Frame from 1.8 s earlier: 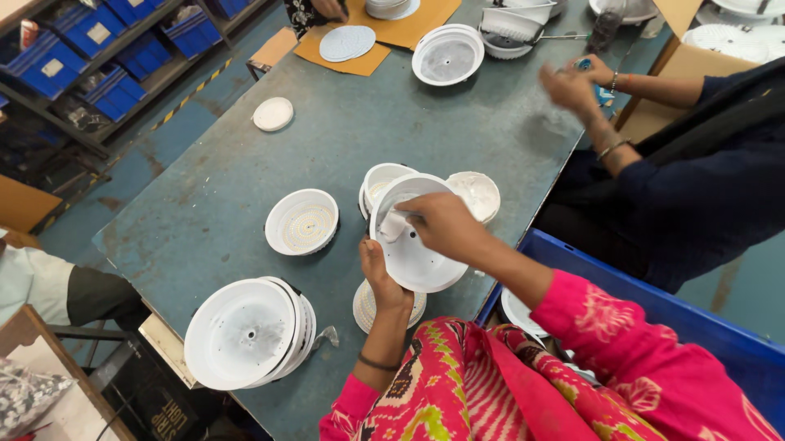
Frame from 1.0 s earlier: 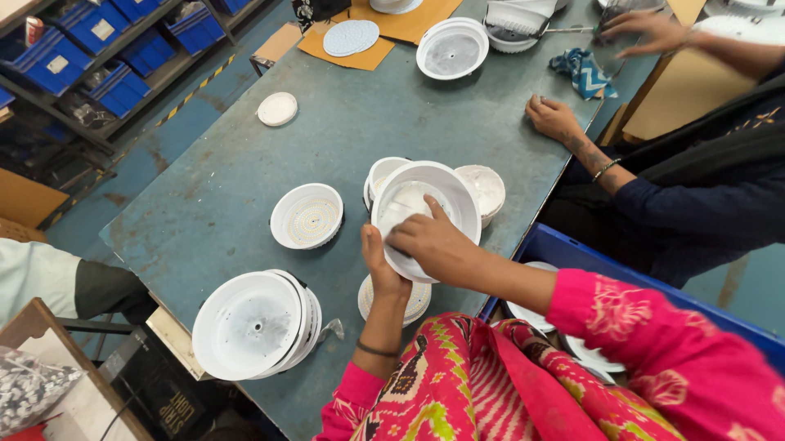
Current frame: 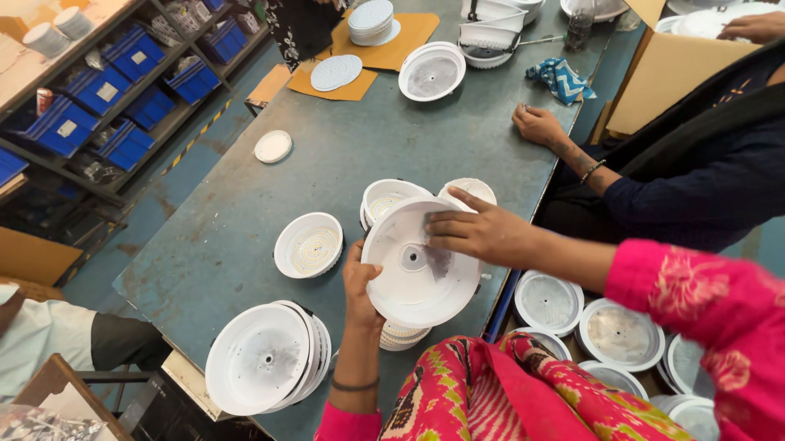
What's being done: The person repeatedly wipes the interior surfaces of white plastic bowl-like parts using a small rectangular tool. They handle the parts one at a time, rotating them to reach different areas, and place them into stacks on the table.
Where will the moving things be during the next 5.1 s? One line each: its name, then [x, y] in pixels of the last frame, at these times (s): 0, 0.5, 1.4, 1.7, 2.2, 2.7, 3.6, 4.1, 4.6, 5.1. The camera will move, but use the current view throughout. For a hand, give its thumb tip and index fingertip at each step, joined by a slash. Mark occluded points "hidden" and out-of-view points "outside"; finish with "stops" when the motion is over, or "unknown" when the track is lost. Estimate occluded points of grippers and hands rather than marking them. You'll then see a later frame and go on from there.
small rectangular scraper: [439, 255] [436, 273] [420, 250] [415, 242] [427, 271] [441, 211] [460, 233] [475, 232] [377, 256] [415, 324]
white plastic bowl-shaped housing: [420, 261] [412, 245] [413, 239] [418, 235] [416, 233] [339, 233] [302, 243] stops
round LED board disc: [405, 332] [405, 332] [405, 332] [405, 332] [405, 332] [405, 332] [405, 332] [401, 305] [380, 286] [371, 275]
left hand: [374, 270]/[381, 238] [390, 287]/[355, 247] [372, 277]/[360, 244] [385, 271]/[368, 240] [389, 270]/[368, 241] [294, 271]/[299, 242] [447, 318]/[423, 272] [438, 329]/[430, 270] [370, 305]/[375, 243] [357, 298]/[364, 235]
right hand: [460, 246]/[432, 241] [439, 282]/[421, 255] [425, 286]/[399, 274] [423, 250]/[400, 227] [428, 277]/[412, 253] [446, 203]/[437, 198] [464, 226]/[451, 221] [482, 228]/[470, 222] [397, 270]/[374, 256] [434, 343]/[396, 317]

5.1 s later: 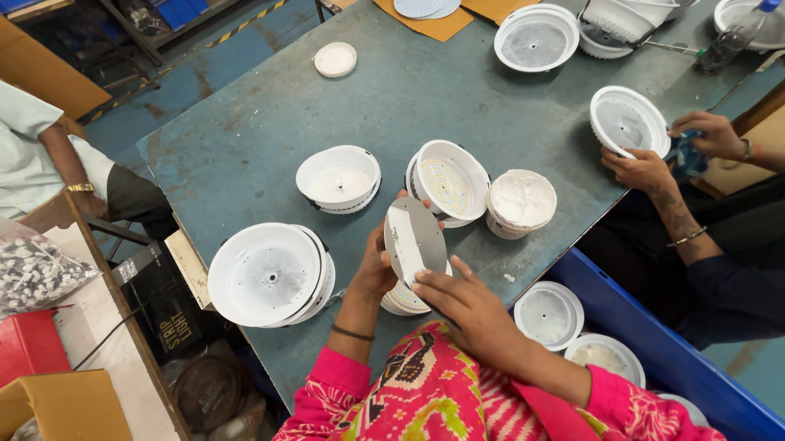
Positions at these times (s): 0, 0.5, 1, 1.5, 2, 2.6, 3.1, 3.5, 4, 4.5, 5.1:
small rectangular scraper: [432, 301] [426, 273] [437, 221] [451, 271] [453, 297] [568, 267] [577, 227] [561, 174] [528, 200] [526, 193] [540, 172]
white plastic bowl-shaped housing: [265, 274] [265, 274] [265, 274] [265, 274] [265, 274] [265, 274] [265, 274] [258, 277] [329, 292] [392, 293] [440, 258]
round LED board disc: [415, 244] [429, 248] [430, 252] [420, 232] [403, 208] [342, 182] stops
left hand: [385, 257]/[409, 193] [402, 266]/[424, 194] [389, 257]/[426, 201] [390, 254]/[403, 180] [408, 233]/[372, 165] [373, 172]/[342, 166] [367, 246]/[351, 241] [217, 274]/[206, 276] [290, 312]/[287, 283] [349, 296]/[363, 278] [404, 243]/[425, 237]
right hand: [443, 325]/[417, 289] [445, 279]/[423, 258] [470, 243]/[439, 227] [468, 291]/[446, 268] [454, 298]/[437, 273] [567, 272]/[563, 255] [577, 238]/[570, 218] [561, 183]/[565, 172] [529, 200]/[538, 200] [520, 188]/[521, 185] [548, 182]/[534, 170]

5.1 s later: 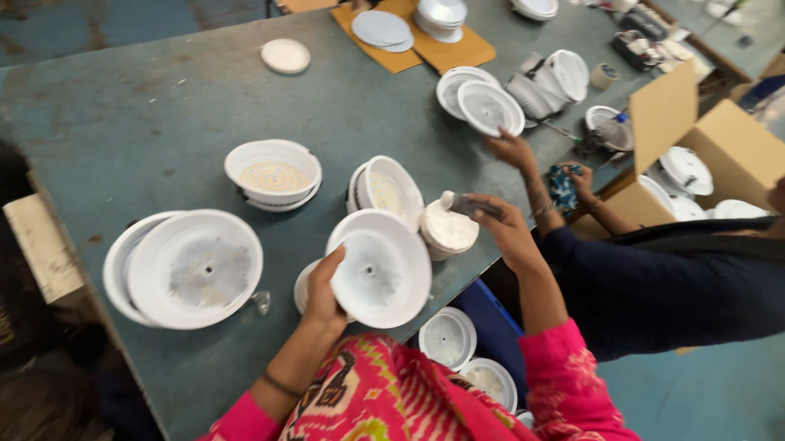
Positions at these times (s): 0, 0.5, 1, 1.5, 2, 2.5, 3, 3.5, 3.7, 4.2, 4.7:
small rectangular scraper: [469, 206] [393, 242] [396, 268] [350, 234] [355, 239] [378, 294] [394, 249] [399, 275] [385, 285] [345, 266] [331, 241]
white plastic bowl-shaped housing: [378, 268] [392, 269] [378, 253] [379, 246] [382, 250] [385, 265] [389, 281] [394, 257] [396, 250] [376, 236] [379, 233]
left hand: [340, 250]/[360, 248] [352, 252]/[369, 247] [345, 244]/[356, 232] [325, 231]/[346, 226] [326, 224]/[351, 223] [343, 231]/[367, 234] [359, 238]/[369, 245] [340, 251]/[353, 230] [344, 266]/[348, 236] [318, 263]/[324, 231] [309, 260]/[328, 227]
right hand: [474, 216]/[465, 203] [412, 263]/[384, 249] [418, 274]/[398, 267] [360, 240]/[347, 226] [363, 246]/[351, 235] [399, 313]/[375, 305] [415, 269]/[389, 257] [402, 298]/[395, 259] [386, 305]/[385, 266] [350, 273]/[342, 246] [333, 257]/[328, 230]

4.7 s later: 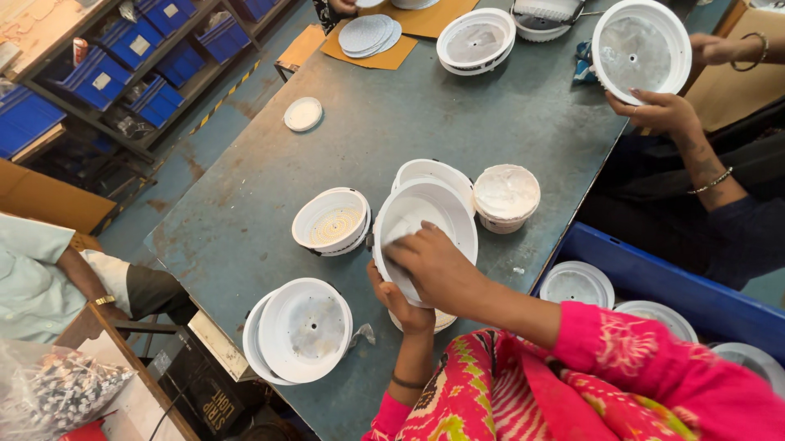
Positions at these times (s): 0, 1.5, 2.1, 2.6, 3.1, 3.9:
small rectangular scraper: [395, 262] [466, 252] [527, 232] [510, 228] [505, 229] [403, 265]
white plastic bowl-shaped housing: [424, 241] [412, 267] [313, 201] [322, 207] stops
round LED board disc: [432, 318] [432, 318] [432, 318] [432, 318] [431, 287] [382, 280]
left hand: [382, 288]/[390, 249] [373, 292]/[380, 269] [264, 199]/[272, 203] [424, 266]/[397, 224] [476, 315]/[466, 257] [375, 287]/[392, 228]
right hand: [403, 275]/[388, 254] [464, 261]/[449, 247] [532, 235]/[520, 223] [516, 229]/[505, 219] [514, 233]/[499, 221] [425, 271]/[385, 264]

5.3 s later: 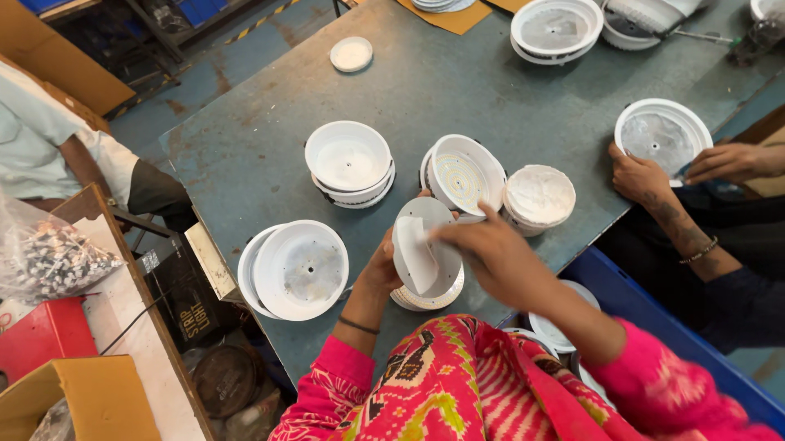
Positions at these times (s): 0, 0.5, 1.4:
small rectangular scraper: [442, 235] [432, 290] [434, 229]
round LED board disc: [427, 247] [416, 240] [442, 261]
left hand: [385, 244]/[432, 192] [372, 241]/[418, 201] [379, 234]/[430, 219]
right hand: [461, 258]/[434, 239] [473, 295]/[434, 276] [473, 257]/[438, 245]

